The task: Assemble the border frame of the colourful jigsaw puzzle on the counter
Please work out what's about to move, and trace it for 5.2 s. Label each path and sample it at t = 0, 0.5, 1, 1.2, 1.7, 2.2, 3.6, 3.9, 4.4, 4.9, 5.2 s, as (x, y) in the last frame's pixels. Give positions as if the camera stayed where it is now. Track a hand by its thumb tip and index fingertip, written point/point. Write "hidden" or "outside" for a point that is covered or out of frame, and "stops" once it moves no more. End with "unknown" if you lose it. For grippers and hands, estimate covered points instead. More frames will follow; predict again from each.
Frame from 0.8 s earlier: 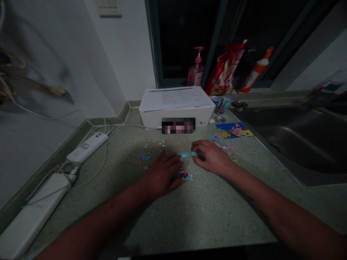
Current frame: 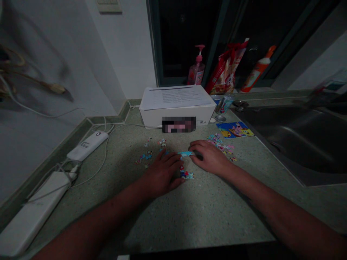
light blue jigsaw piece: (191, 153) (190, 154) (189, 153) (189, 154) (187, 154) (186, 154) stops
left hand: (184, 181)/(185, 167) (183, 181)/(185, 166) (185, 181)/(187, 175) (184, 180)/(187, 176) (182, 179)/(185, 175) (180, 179)/(183, 176) (177, 179)/(181, 177) (177, 180)/(181, 177) (161, 154)/(163, 155) (169, 166)/(172, 163) (169, 165)/(170, 165)

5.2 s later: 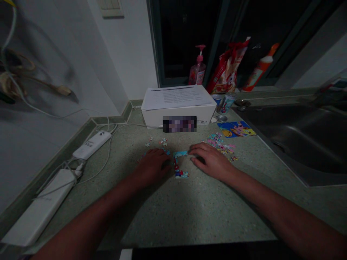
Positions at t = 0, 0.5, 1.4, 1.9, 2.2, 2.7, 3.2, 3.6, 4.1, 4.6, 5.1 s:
light blue jigsaw piece: (167, 162) (167, 162) (162, 161) (178, 162) (182, 164) (185, 158) (189, 153) stops
left hand: (170, 164)/(172, 164) (159, 153)/(161, 153) (164, 159)/(164, 160) (177, 166)/(177, 166) (178, 165)/(176, 167) (176, 164)/(178, 163) (181, 173)/(180, 167) stops
right hand: (193, 158)/(188, 156) (194, 155)/(189, 155) (193, 156)/(189, 156) (180, 173)/(180, 165) (182, 168)/(179, 163) (187, 162)/(184, 157) (190, 155)/(188, 152) stops

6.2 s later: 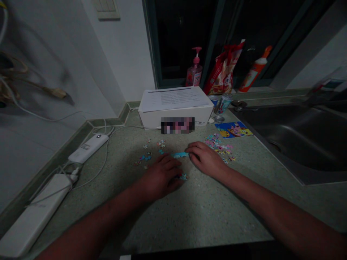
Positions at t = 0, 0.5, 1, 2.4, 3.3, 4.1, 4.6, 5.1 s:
left hand: (181, 181)/(183, 176) (182, 183)/(183, 176) (180, 180)/(180, 175) (177, 180)/(178, 177) (177, 176)/(176, 172) (162, 157)/(168, 154) (161, 156)/(163, 154) (161, 156)/(162, 155)

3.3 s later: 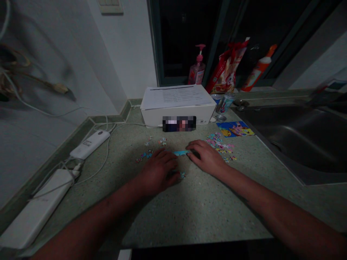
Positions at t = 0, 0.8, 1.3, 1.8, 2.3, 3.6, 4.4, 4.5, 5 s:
light blue jigsaw piece: (149, 155) (149, 155) (149, 155) (149, 155) (149, 155) (149, 155) (149, 155) (148, 154) (156, 158)
left hand: (178, 174)/(177, 170) (163, 155)/(169, 151) (162, 154)/(164, 152) (162, 154)/(163, 153) (142, 142)/(143, 145) (139, 152)/(142, 153) (145, 155)/(146, 155) (146, 156)/(146, 155) (148, 153)/(150, 155)

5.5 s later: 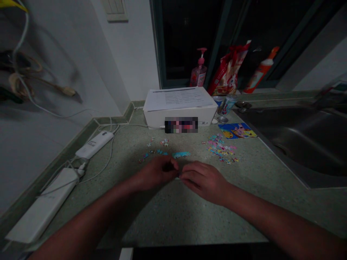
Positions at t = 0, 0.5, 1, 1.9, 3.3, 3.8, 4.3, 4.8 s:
light blue jigsaw piece: (167, 163) (179, 168) (183, 169) (193, 153) stops
left hand: (180, 175)/(177, 172) (180, 172)/(179, 164) (179, 167)/(181, 165) (180, 174)/(180, 167) (180, 175)/(181, 165) (180, 175)/(181, 166) (181, 179)/(182, 172) (165, 155)/(167, 151)
right hand: (183, 180)/(180, 180) (184, 176)/(179, 176) (186, 171)/(180, 165) (193, 156)/(190, 151) (192, 153)/(190, 153) (194, 155)/(189, 152) stops

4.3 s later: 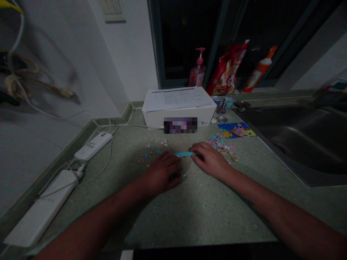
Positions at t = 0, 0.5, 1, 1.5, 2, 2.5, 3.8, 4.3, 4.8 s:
turquoise jigsaw piece: hidden hidden (161, 167) (161, 167) (161, 167) (160, 167) (181, 175) stops
left hand: (180, 179)/(181, 173) (164, 156)/(167, 152) (134, 151)/(136, 155) (139, 157)/(138, 159) (161, 169)/(159, 167) (160, 169)/(160, 168) (180, 175)/(179, 169) (179, 174)/(180, 168) (180, 173)/(180, 165)
right hand: (193, 155)/(188, 153) (194, 155)/(189, 153) (200, 154)/(189, 151) (198, 153)/(189, 151) (199, 154)/(188, 154) (199, 152)/(189, 147) (182, 179)/(177, 172) (183, 178)/(177, 172) (185, 175)/(179, 170)

